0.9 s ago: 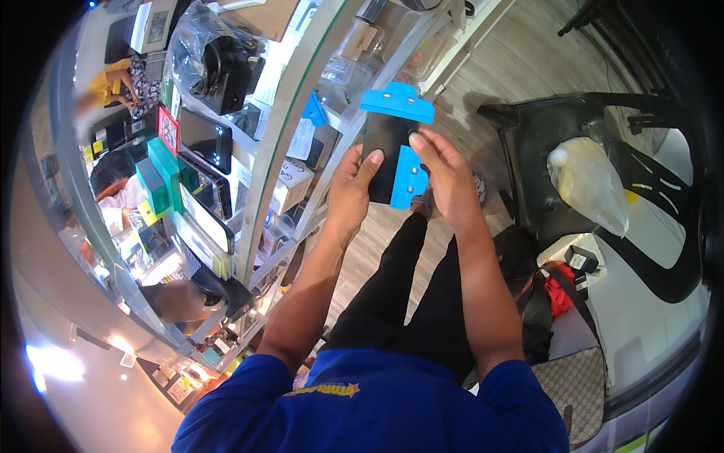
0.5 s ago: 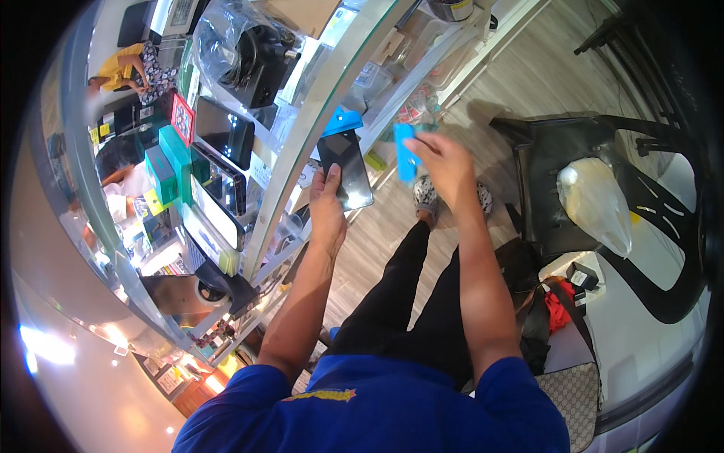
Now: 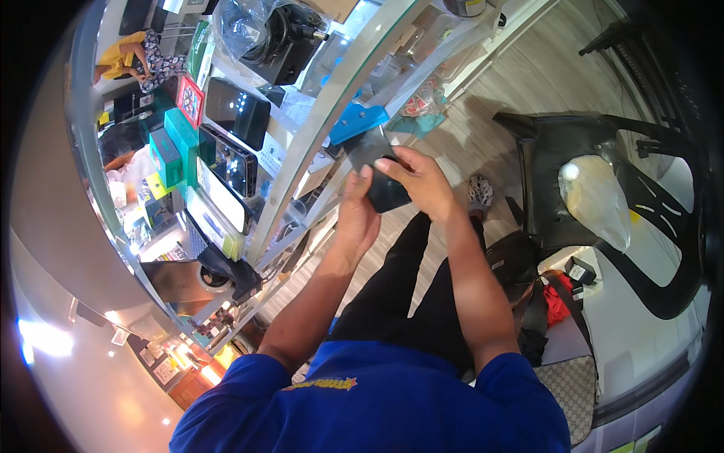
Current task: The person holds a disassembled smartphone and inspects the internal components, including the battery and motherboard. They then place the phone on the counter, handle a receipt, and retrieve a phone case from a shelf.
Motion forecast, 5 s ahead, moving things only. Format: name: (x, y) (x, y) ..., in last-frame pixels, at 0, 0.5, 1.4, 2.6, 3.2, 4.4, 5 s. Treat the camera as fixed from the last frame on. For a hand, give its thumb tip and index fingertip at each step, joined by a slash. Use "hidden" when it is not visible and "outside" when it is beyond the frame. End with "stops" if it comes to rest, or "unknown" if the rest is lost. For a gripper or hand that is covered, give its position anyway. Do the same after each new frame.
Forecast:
black smartphone: (377, 168) (415, 195) (398, 275) (312, 367) (492, 254) (244, 364) (210, 381)
blue plastic clamp: (359, 121) (379, 140) hidden hidden hidden hidden hidden
white paper receipt: hidden hidden hidden hidden hidden (239, 368) (223, 382)
left hand: (364, 166)/(373, 159) (353, 134)/(359, 132) (386, 274)/(399, 262) (301, 324)/(320, 299) (345, 110)/(333, 104) (265, 395)/(256, 374) (235, 400)/(230, 389)
right hand: (385, 161)/(383, 157) (426, 193)/(419, 191) (410, 279)/(403, 265) (313, 382)/(307, 349) (496, 264)/(482, 221) (238, 382)/(240, 340) (208, 389)/(207, 370)

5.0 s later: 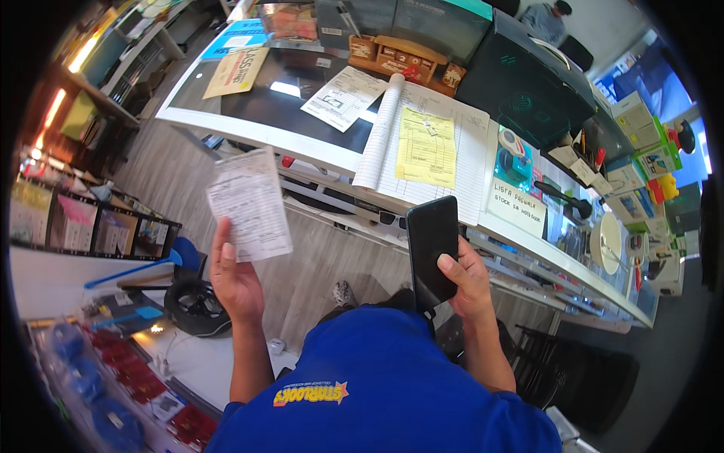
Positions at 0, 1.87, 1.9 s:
black smartphone: (433, 251) (231, 74) (231, 74)
left hand: (225, 247)/(224, 218) (217, 66)/(240, 65) (217, 64)/(240, 62)
right hand: (442, 259)/(429, 235) (226, 90)/(237, 88) (231, 87)/(240, 86)

